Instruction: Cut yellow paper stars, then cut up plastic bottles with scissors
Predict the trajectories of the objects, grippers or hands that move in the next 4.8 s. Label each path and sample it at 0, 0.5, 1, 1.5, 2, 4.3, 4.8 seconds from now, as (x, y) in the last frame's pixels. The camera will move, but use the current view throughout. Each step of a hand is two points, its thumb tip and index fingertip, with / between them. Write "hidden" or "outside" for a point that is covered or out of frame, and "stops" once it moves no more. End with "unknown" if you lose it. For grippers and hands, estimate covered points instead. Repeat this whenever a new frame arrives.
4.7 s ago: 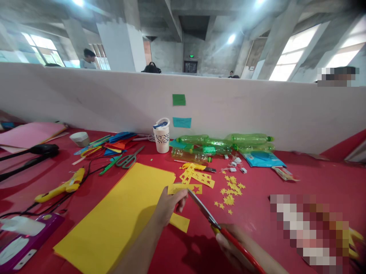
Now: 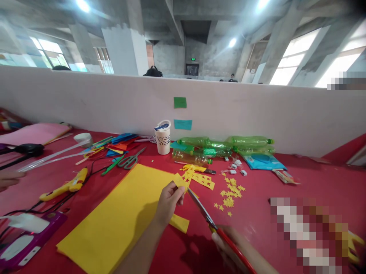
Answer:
yellow paper strip with star cutouts: (181, 183) (183, 179) (185, 180) (185, 181) (186, 182) (188, 189) (184, 185)

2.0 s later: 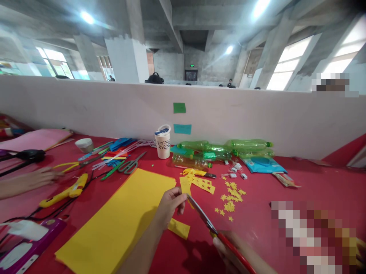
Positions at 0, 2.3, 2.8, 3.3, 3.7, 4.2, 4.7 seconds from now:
yellow paper strip with star cutouts: (186, 186) (188, 193) (184, 189) (185, 188) (192, 188) stops

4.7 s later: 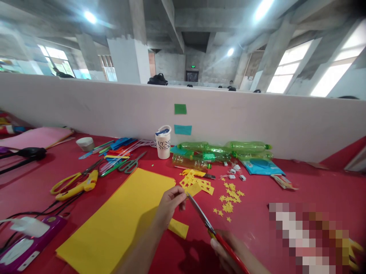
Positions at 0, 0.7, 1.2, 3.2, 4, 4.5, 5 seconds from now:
right hand: (210, 237)/(215, 250) (210, 239)/(207, 242) (211, 239)/(208, 244) unknown

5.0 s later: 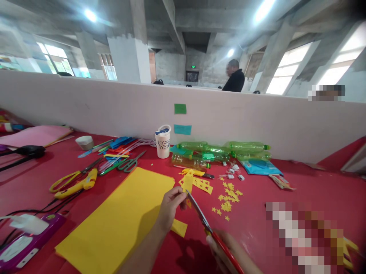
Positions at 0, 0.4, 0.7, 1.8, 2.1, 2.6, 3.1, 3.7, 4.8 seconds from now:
yellow paper strip with star cutouts: (188, 186) (188, 189) (188, 190) (191, 195) (185, 187) stops
right hand: (208, 236)/(206, 246) (209, 235)/(214, 253) (208, 237)/(213, 254) (208, 233)/(213, 249) (208, 235)/(207, 247) (208, 238)/(215, 253) (208, 235)/(212, 252) (208, 235)/(218, 253) (210, 237)/(220, 254)

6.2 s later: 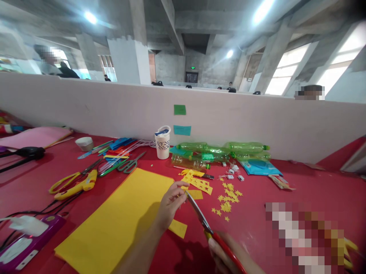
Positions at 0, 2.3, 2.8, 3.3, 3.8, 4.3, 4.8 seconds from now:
red-handled scissors: (208, 231) (224, 204) (231, 201) (227, 207) (222, 214) (222, 214) (215, 228)
yellow paper strip with star cutouts: (193, 195) (206, 217) (207, 203) (208, 216) (199, 208) (187, 198) (182, 197)
left hand: (185, 194)/(185, 204) (205, 219)/(200, 221) (197, 206)/(195, 199) (210, 219)/(208, 233) (208, 217)/(204, 233) (195, 200)/(197, 208) (191, 198)/(193, 206)
right hand: (209, 238)/(209, 249) (220, 208)/(218, 209) (221, 205)/(221, 210) unknown

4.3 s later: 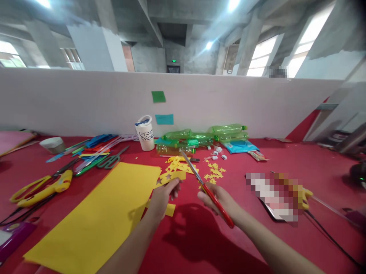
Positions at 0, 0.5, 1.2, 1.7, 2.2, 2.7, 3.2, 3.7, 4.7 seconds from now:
red-handled scissors: (203, 186) (198, 199) stops
yellow paper strip with star cutouts: (170, 178) (165, 178) (167, 185) (167, 185) (167, 185) (167, 185) (167, 185) (167, 184) (177, 188)
right hand: (196, 194)/(207, 200) (195, 210)/(203, 213) (194, 212)/(206, 218) (194, 210)/(205, 217) (194, 210)/(206, 218) (194, 210)/(204, 219) (194, 209)/(206, 218) (194, 209)/(203, 217) (196, 203)/(205, 216)

